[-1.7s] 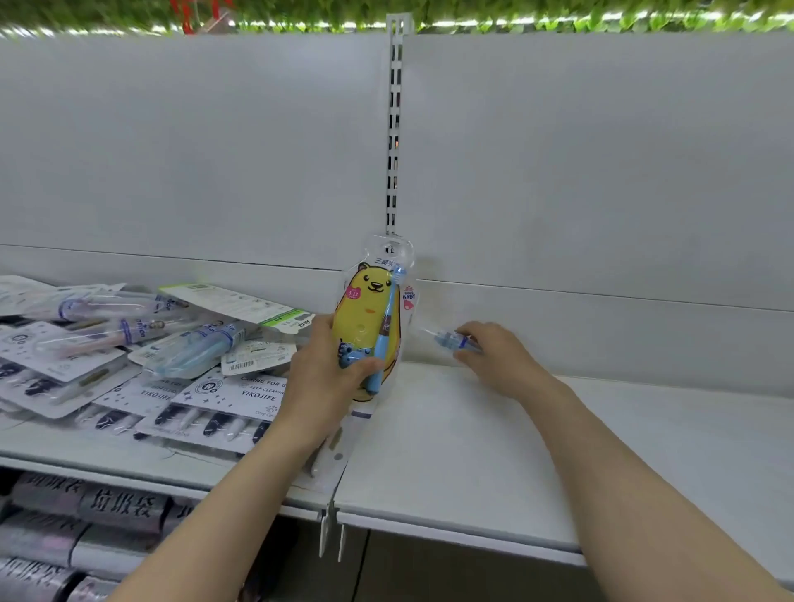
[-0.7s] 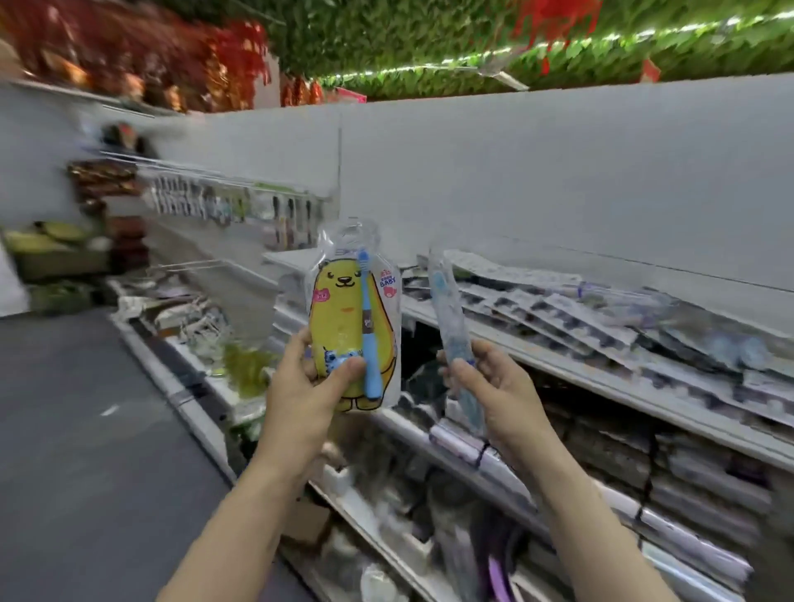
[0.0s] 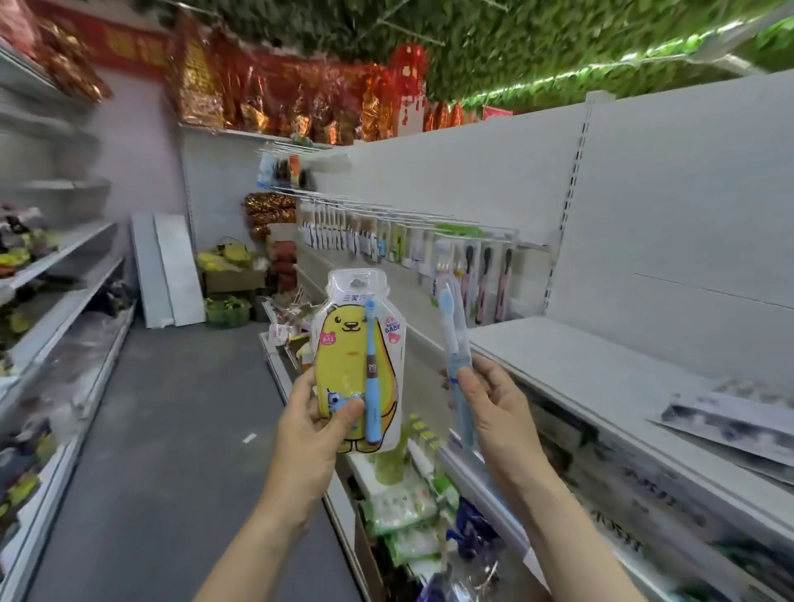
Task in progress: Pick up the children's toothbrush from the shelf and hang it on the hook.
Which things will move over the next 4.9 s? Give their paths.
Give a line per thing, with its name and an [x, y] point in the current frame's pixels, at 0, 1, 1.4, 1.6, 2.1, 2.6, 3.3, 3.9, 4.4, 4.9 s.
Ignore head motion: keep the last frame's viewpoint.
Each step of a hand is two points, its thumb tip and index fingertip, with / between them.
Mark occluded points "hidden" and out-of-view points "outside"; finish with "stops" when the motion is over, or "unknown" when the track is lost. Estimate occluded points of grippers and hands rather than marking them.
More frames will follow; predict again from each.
yellow bear children's toothbrush pack: [357, 362] [280, 243] [298, 230] [312, 231] [322, 236] [316, 242] [340, 243] [346, 247] [326, 245] [309, 233]
blue toothbrush in clear case: [455, 357] [330, 253] [339, 241] [346, 244] [337, 252] [350, 252] [396, 263] [423, 262] stops
left hand: [362, 402]/[346, 366] [281, 259]/[280, 245] [297, 243]/[300, 234] [311, 245]/[313, 235] [321, 251]/[327, 241] [316, 257]/[323, 248] [340, 257]/[345, 248] [346, 261]/[349, 251] [328, 258]/[333, 251] [308, 245]/[315, 239]
right hand: [459, 370]/[454, 356] [328, 256]/[331, 253] [336, 244]/[340, 242] [343, 247]/[348, 244] [336, 249]/[347, 247] [346, 260]/[355, 257] [393, 266]/[401, 266] [417, 271]/[425, 273] [335, 235]/[343, 240] [318, 222]/[325, 225]

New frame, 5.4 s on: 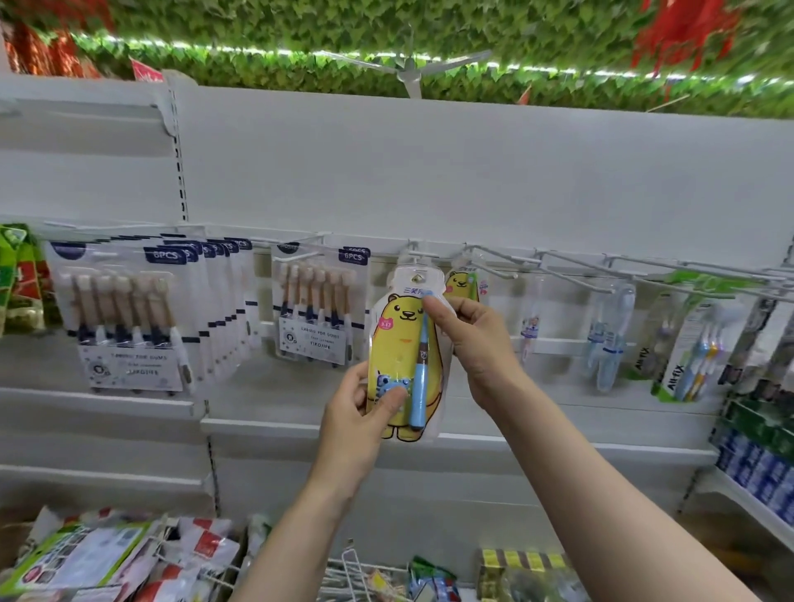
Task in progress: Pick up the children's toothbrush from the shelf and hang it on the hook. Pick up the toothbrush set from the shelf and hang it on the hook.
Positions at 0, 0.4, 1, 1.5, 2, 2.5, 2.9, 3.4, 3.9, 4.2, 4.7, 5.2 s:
yellow bear children's toothbrush pack: [408, 354] [412, 325] [409, 304] [410, 307] [410, 307] hidden hidden hidden hidden hidden hidden hidden
left hand: [402, 391]/[392, 368] [408, 359]/[396, 343] [404, 338]/[395, 325] [432, 398]/[404, 375] [793, 574]/[771, 476] outside unknown
right hand: [428, 299]/[421, 306] [426, 296]/[424, 297] [421, 285]/[420, 287] [486, 372]/[497, 365] outside unknown

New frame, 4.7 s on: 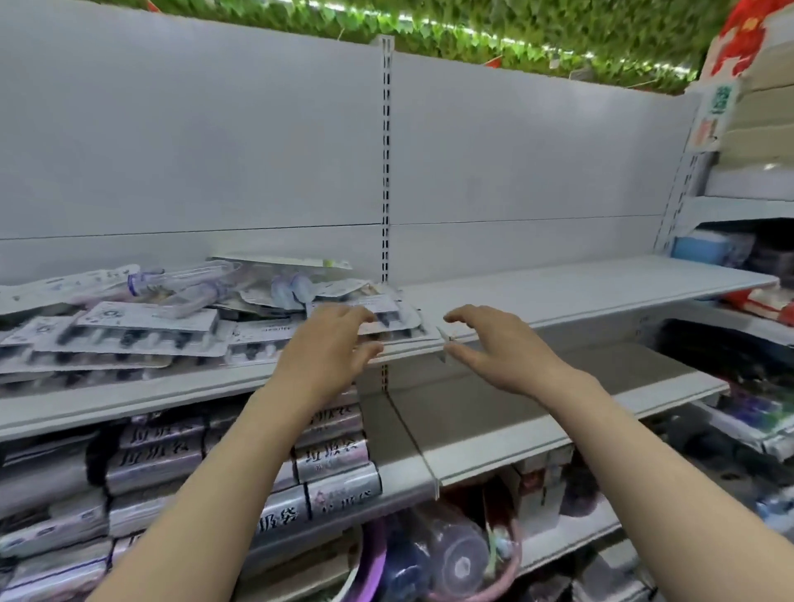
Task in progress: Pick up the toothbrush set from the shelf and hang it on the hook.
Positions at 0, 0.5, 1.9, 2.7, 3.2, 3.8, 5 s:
six-piece toothbrush set: [378, 314] [354, 325] [496, 238] [490, 238] [497, 239] [504, 234] [501, 218]
six-piece toothbrush set: hidden [403, 330] [394, 320] [404, 313] [452, 310] [488, 314] [502, 313]
left hand: [380, 342]/[371, 316] [389, 302]/[360, 296] [430, 305]/[401, 303] [433, 318]/[409, 293] [484, 310]/[460, 296] [515, 299]/[488, 302] [516, 304]/[452, 291]
right hand: [446, 342]/[446, 317] [408, 306]/[404, 296] [530, 260]/[539, 243] [526, 264]/[537, 250] [533, 263]/[540, 248] [541, 261]/[548, 247] [545, 258]/[551, 243]

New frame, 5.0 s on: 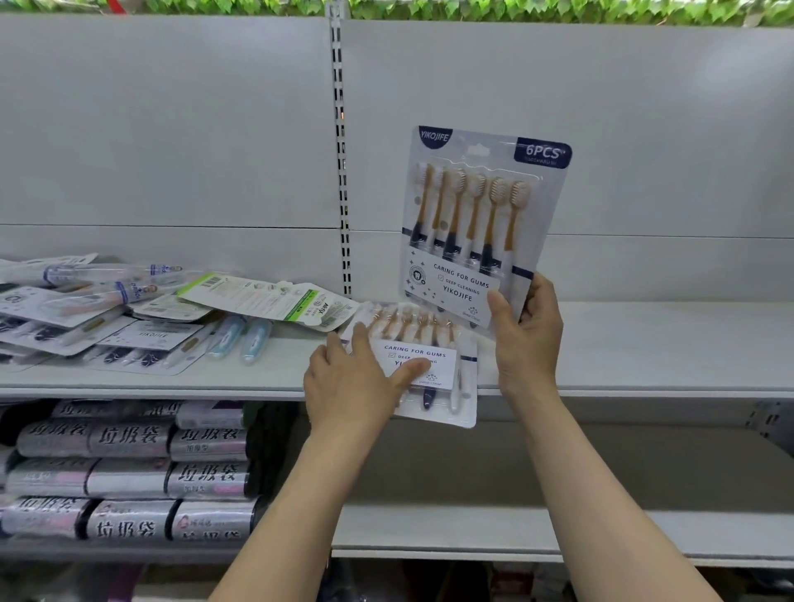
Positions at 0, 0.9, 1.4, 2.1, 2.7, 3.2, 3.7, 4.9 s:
six-piece toothbrush set: [478, 230] [487, 222] [483, 232] outside outside outside outside outside
six-piece toothbrush set: [407, 362] [410, 382] [390, 408] outside hidden hidden hidden outside
left hand: [422, 354]/[356, 321] [417, 385]/[321, 343] [365, 430]/[328, 420] outside unknown
right hand: [495, 293]/[509, 271] [498, 294]/[515, 271] [493, 308]/[508, 285] outside outside outside outside outside

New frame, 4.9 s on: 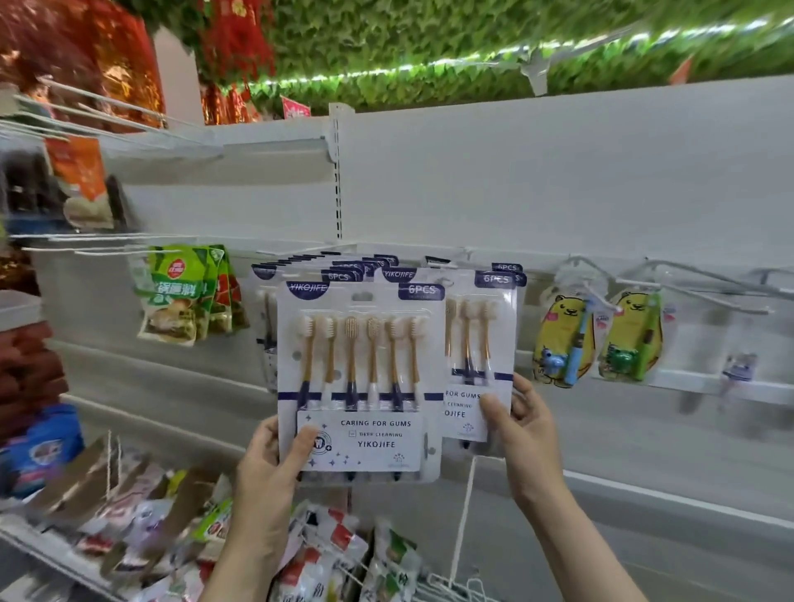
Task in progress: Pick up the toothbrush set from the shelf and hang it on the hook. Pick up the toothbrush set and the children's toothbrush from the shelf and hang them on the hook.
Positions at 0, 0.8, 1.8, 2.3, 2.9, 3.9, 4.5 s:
six-piece toothbrush set: [457, 360] [456, 288] [463, 332] [457, 324] [455, 328] hidden hidden
six-piece toothbrush set: [361, 381] [426, 393] [457, 334] [452, 327] [451, 331] hidden hidden
left hand: [316, 429]/[312, 417] [379, 434]/[374, 421] [424, 357]/[412, 351] [422, 363]/[414, 358] [623, 524]/[583, 483] unknown
right hand: [484, 398]/[496, 376] [496, 348]/[495, 342] [502, 294]/[514, 293] [499, 304]/[508, 298] outside/[791, 484] unknown

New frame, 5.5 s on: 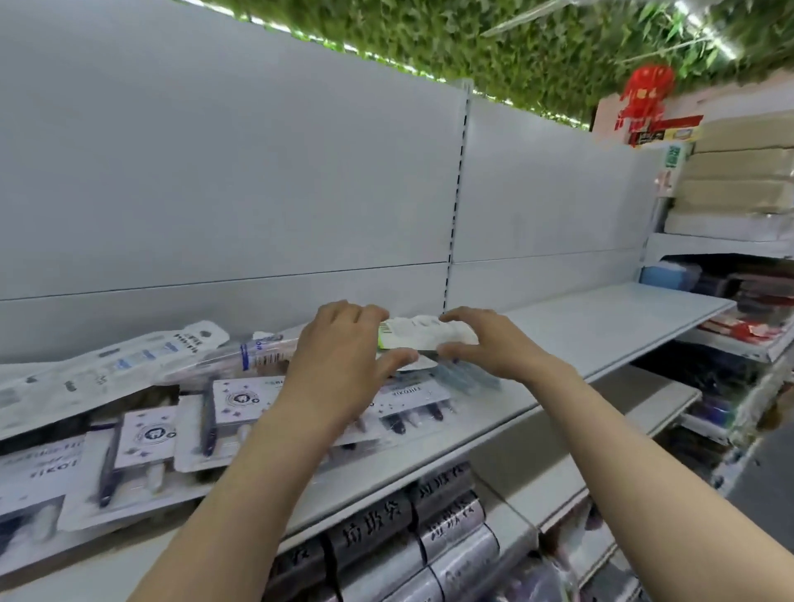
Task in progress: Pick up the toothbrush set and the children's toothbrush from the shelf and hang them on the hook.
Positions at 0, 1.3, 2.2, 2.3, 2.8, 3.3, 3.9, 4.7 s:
green All-fix three-toothbrush pack: [416, 334] [491, 294] [500, 334] [479, 331] [474, 336] [472, 341] [471, 338] outside
yellow bear children's toothbrush pack: hidden [602, 322] [602, 322] [602, 322] [529, 328] [559, 301] [580, 291] outside
left hand: [411, 345]/[385, 306] [483, 312]/[479, 309] [497, 336]/[489, 333] [472, 340]/[469, 338] [465, 343]/[464, 344] stops
right hand: [437, 349]/[440, 320] [518, 283]/[525, 254] [515, 276]/[498, 263] [505, 285]/[492, 274] [481, 352]/[471, 329] [498, 304]/[497, 316] [508, 298]/[498, 292] [278, 491]/[262, 445]

